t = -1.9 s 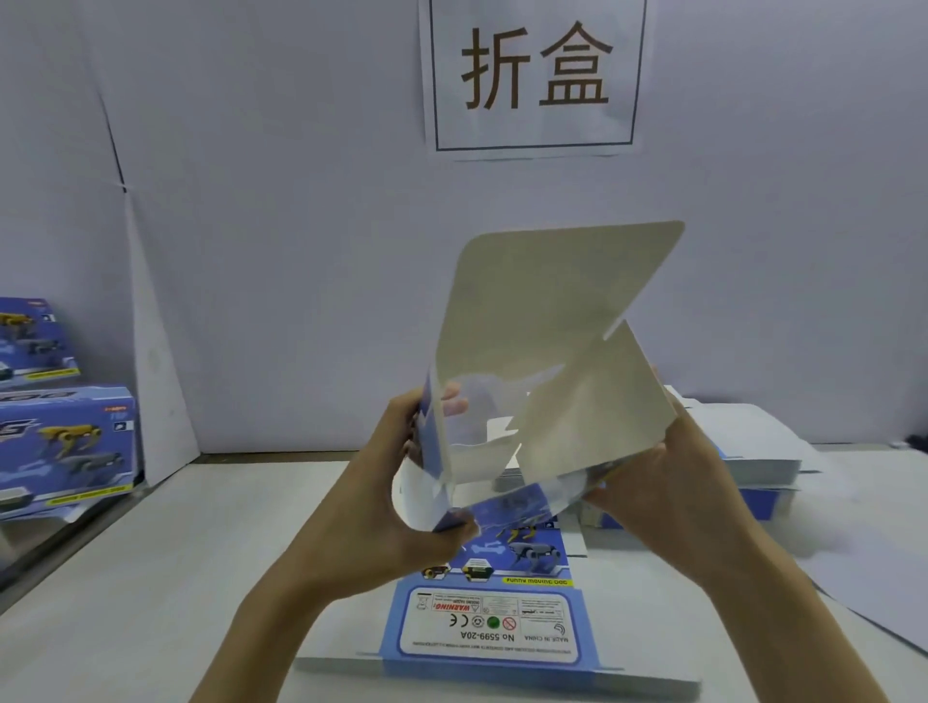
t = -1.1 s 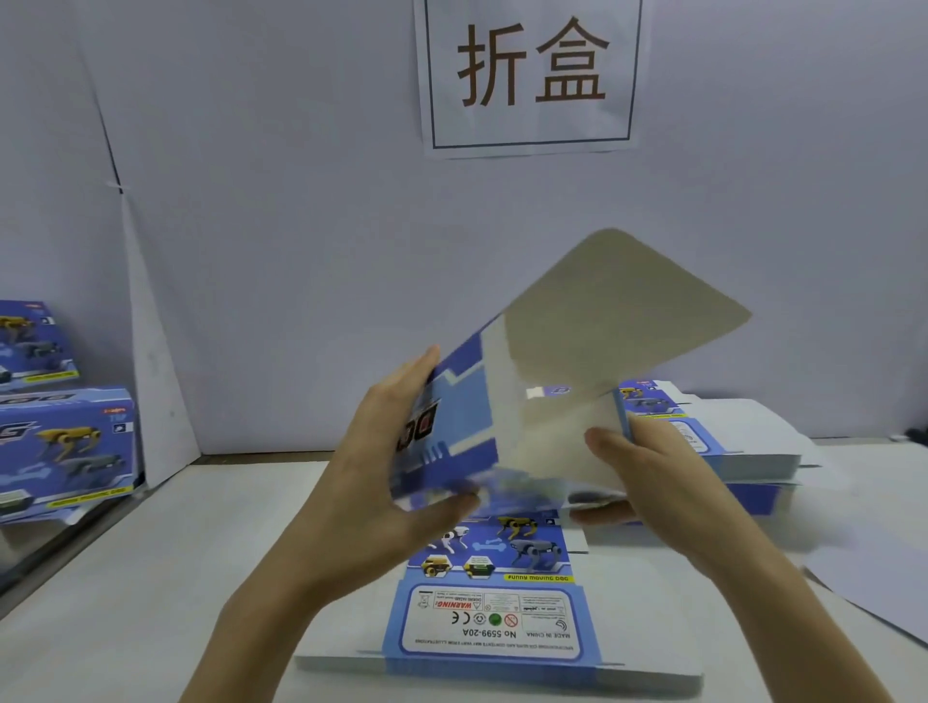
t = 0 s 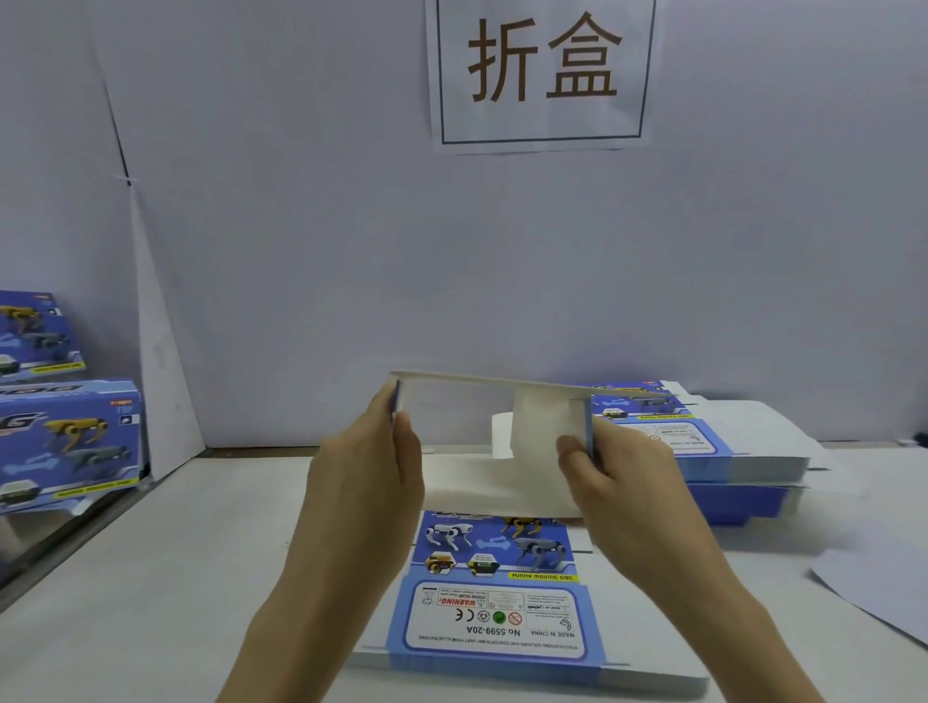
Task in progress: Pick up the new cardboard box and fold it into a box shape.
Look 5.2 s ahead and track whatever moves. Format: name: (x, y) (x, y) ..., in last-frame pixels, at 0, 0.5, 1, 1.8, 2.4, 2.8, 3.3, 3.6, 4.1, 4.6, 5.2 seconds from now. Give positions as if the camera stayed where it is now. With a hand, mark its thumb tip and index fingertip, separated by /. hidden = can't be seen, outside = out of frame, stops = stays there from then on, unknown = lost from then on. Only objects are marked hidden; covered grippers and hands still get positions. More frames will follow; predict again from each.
blue robot dog toy box: (493, 435) (499, 374) (487, 426) (463, 435) (484, 434) (505, 452) (442, 459) (420, 460) (417, 478) (424, 477) (411, 463)
left hand: (396, 407)/(393, 414) (543, 534)/(435, 326) (544, 521)/(454, 322) (498, 539)/(453, 356) (518, 545)/(448, 353) (525, 554)/(460, 364) (536, 522)/(460, 361) (539, 509)/(458, 358) (552, 525)/(485, 376) (541, 525)/(474, 375) (527, 494)/(442, 351)
right hand: (557, 423)/(558, 461) (611, 377)/(593, 423) (642, 383)/(624, 380) (652, 375)/(663, 333) (637, 381)/(618, 365) (657, 368)/(631, 372) (588, 384)/(566, 360) (532, 411)/(516, 353) (546, 409)/(520, 372) (545, 411)/(531, 370) (501, 481)/(507, 353)

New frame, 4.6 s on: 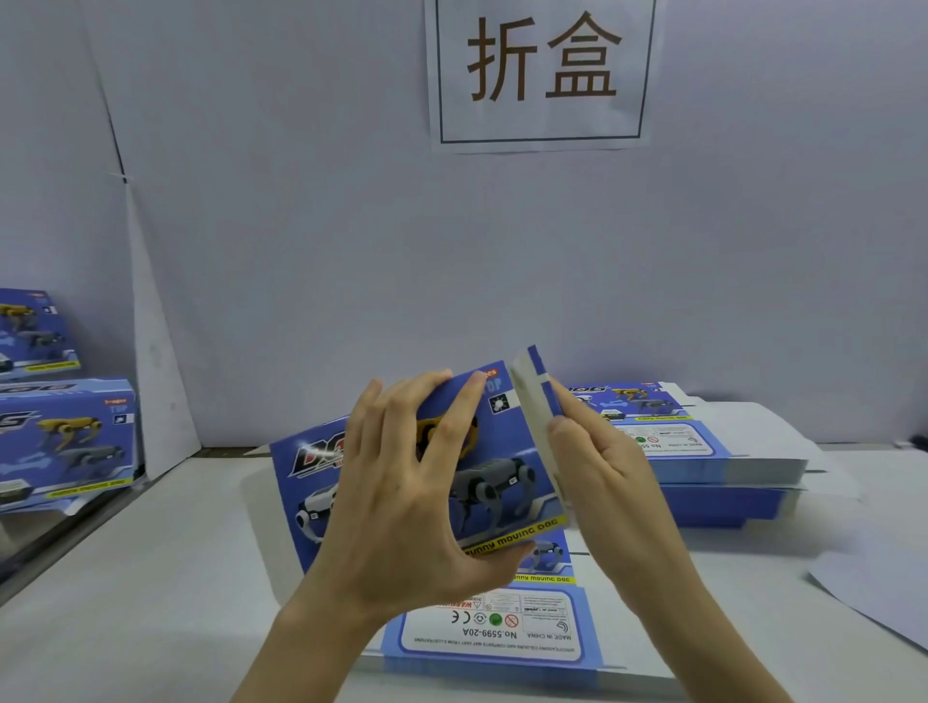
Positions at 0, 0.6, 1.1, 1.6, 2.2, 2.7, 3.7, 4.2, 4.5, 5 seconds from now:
blue robot dog toy box: (420, 478) (407, 464) (407, 464) (434, 457) (453, 411) (509, 534) (500, 525) stops
left hand: (538, 527)/(472, 375) (524, 496)/(439, 351) (507, 512)/(447, 357) (533, 551)/(484, 360) (408, 414)/(397, 380) (493, 543)/(455, 418) (430, 451)/(433, 399) (397, 454)/(397, 414) (397, 496)/(401, 447) (484, 529)/(444, 459)
right hand: (543, 412)/(528, 371) (498, 483)/(504, 353) (467, 501)/(487, 365) (497, 489)/(537, 331) (557, 433)/(603, 336) (576, 421)/(547, 406) (564, 470)/(549, 434) (569, 468)/(553, 429) (567, 471)/(552, 425) (594, 463)/(569, 424)

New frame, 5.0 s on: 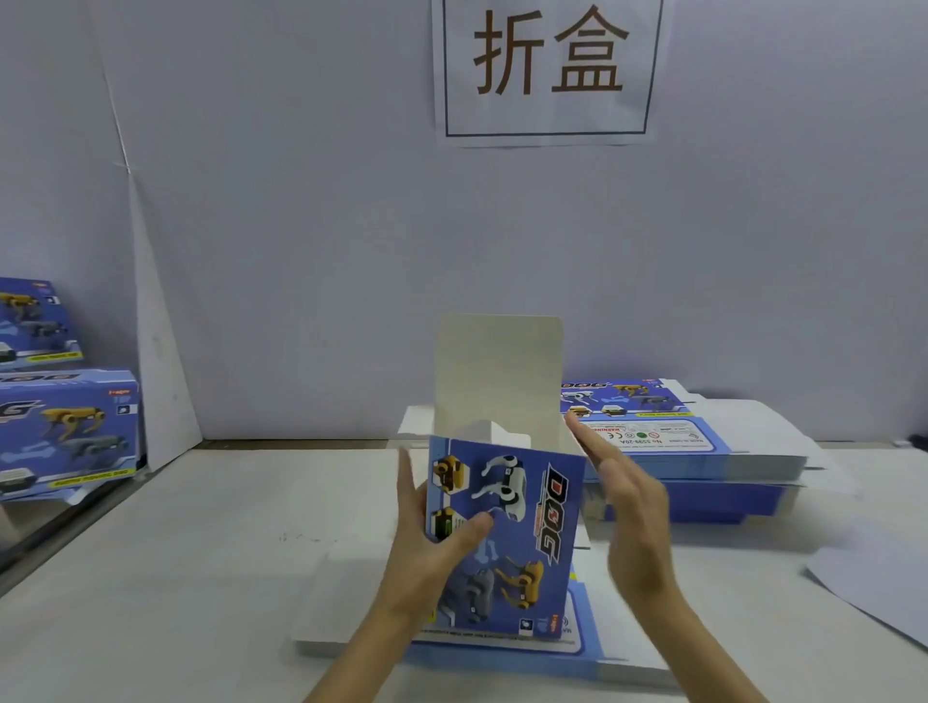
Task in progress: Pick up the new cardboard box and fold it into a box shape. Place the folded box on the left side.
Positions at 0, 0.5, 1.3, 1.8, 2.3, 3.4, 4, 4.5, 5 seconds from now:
blue robot dog toy box: (502, 522) (500, 532) (494, 530) (494, 531) (494, 530) (460, 379) (471, 388) (55, 217) (228, 399)
blue robot dog toy box: (497, 645) (497, 645) (497, 645) (497, 645) (497, 645) (497, 645) (497, 645) (497, 645) (496, 580)
left hand: (486, 521)/(447, 452) (496, 536)/(459, 484) (488, 529)/(461, 476) (490, 529)/(462, 477) (492, 531)/(465, 478) (413, 408)/(433, 437) (438, 431)/(427, 389) (52, 250)/(81, 273) (485, 650)/(503, 574)
right hand: (596, 457)/(572, 419) (528, 329)/(528, 343) (518, 353)/(511, 328) (496, 318)/(504, 333) (474, 344)/(486, 344) (516, 431)/(537, 344) (511, 436)/(516, 376) (497, 444)/(492, 388) (503, 560)/(498, 540)

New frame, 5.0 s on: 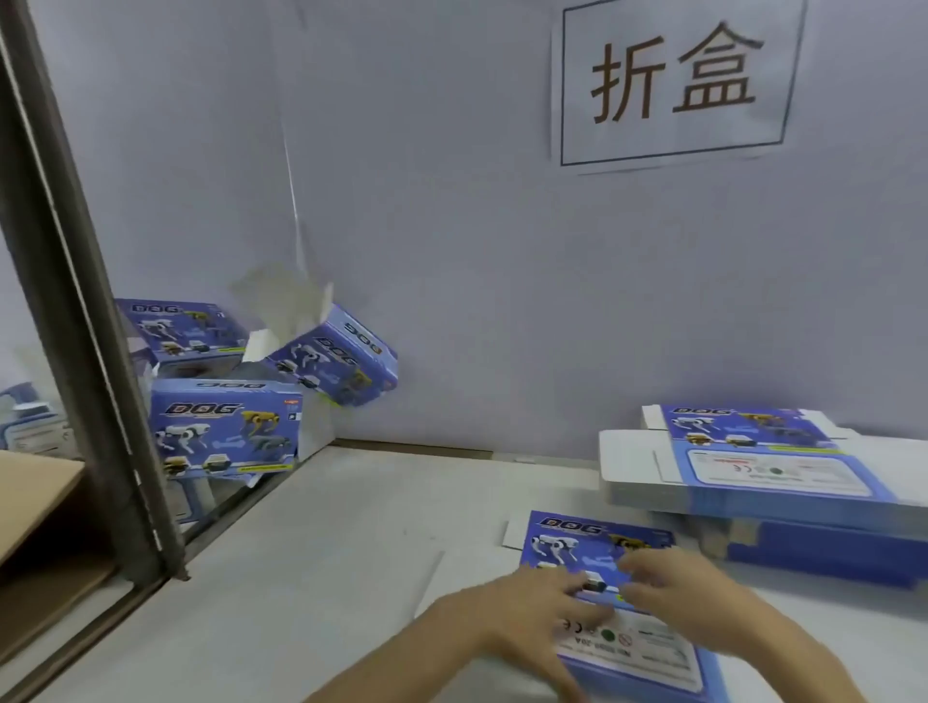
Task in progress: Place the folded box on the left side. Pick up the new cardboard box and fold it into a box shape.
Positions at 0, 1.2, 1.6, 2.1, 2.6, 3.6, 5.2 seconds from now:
blue robot dog toy box: (609, 602) (578, 432) (625, 413) (637, 423) (644, 446) (641, 451) (664, 425)
left hand: (595, 669)/(614, 598) (513, 425)/(508, 421) (529, 405)/(512, 353) (578, 445)/(529, 370) (565, 469)/(548, 428) (556, 446)/(541, 415) (602, 524)/(563, 419)
right hand: (614, 583)/(608, 563) (817, 405)/(850, 357) (693, 415)/(736, 376) (663, 449)/(651, 444) (701, 450)/(678, 434) (712, 438)/(682, 432) (813, 416)/(699, 401)

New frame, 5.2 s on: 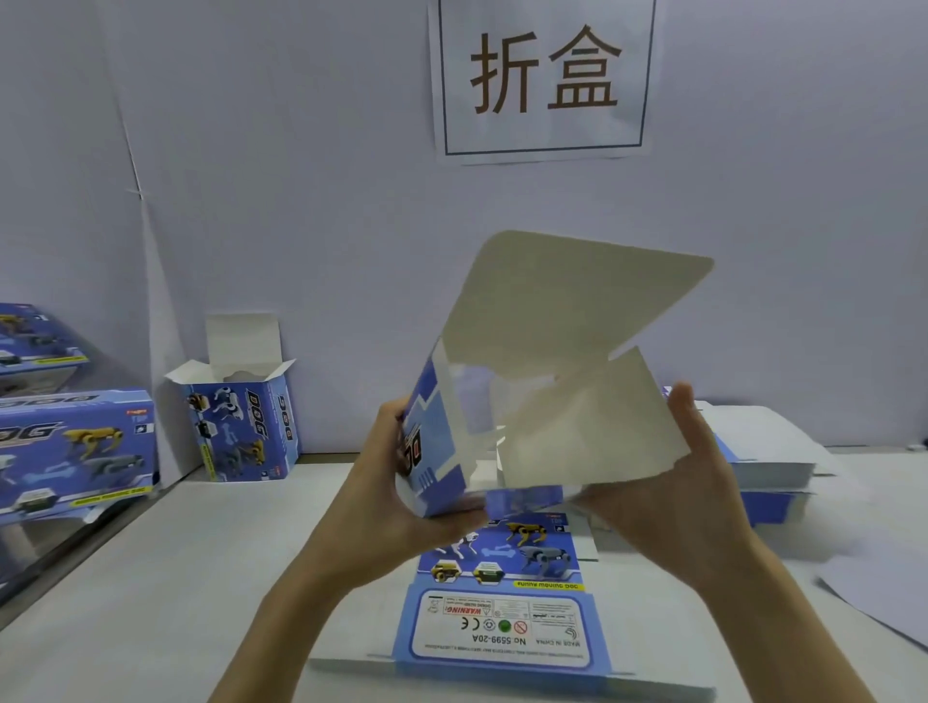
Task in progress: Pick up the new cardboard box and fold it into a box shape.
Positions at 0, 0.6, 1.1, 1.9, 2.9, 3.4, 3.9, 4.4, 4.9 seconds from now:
blue robot dog toy box: (529, 413) (512, 419) (526, 434) (509, 429) (457, 452) (445, 467) (432, 463) stops
left hand: (485, 520)/(446, 414) (476, 503)/(426, 372) (505, 483)/(460, 368) (454, 435)/(371, 323) (503, 546)/(448, 365) (508, 542)/(464, 379) (496, 539)/(454, 376) (505, 545)/(460, 379) (511, 539)/(458, 379)
right hand: (662, 393)/(570, 386) (564, 435)/(555, 458) (590, 419)/(595, 461) (555, 442)/(548, 447) (604, 401)/(610, 377) (636, 380)/(612, 351) (632, 390)/(597, 382) (596, 418)/(595, 387) (609, 398)/(569, 405)

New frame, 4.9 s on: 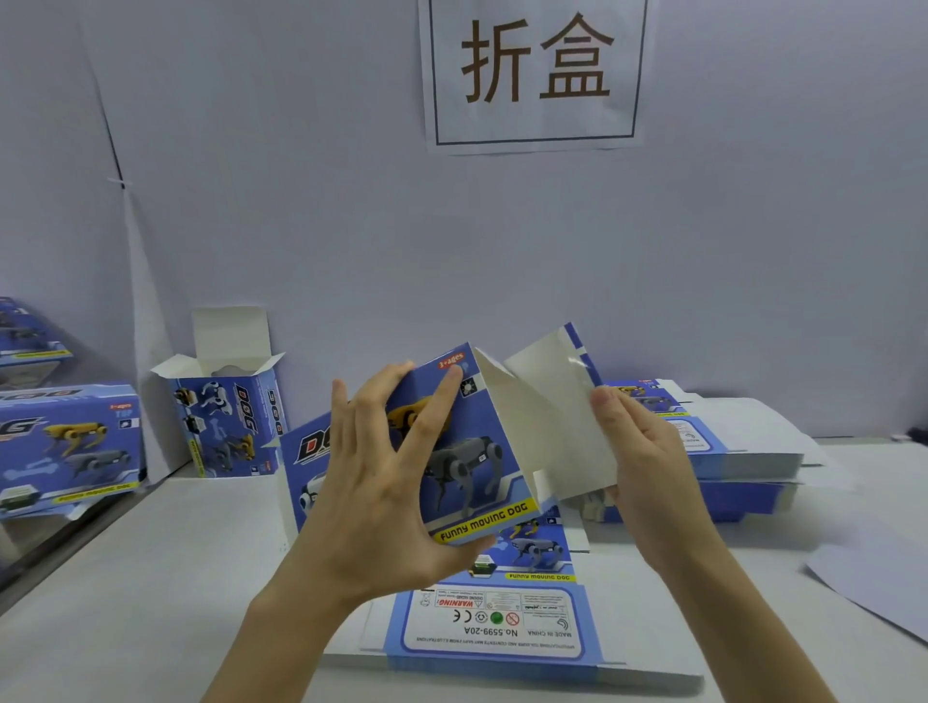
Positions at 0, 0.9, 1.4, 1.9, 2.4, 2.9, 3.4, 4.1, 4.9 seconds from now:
blue robot dog toy box: (428, 457) (422, 464) (430, 453) (459, 452) (488, 353) (508, 535) (505, 531) (527, 533) (504, 484)
left hand: (503, 531)/(449, 370) (519, 524)/(468, 365) (498, 515)/(442, 358) (506, 537)/(453, 365) (428, 417)/(394, 382) (503, 563)/(463, 458) (497, 545)/(463, 463) (392, 410)/(394, 342) (449, 428)/(425, 338)
right hand: (600, 389)/(561, 397) (472, 481)/(499, 352) (483, 495)/(493, 358) (491, 502)/(488, 368) (521, 439)/(598, 340) (580, 415)/(544, 405) (589, 429)/(553, 421) (556, 446)/(554, 377) (575, 415)/(565, 392)

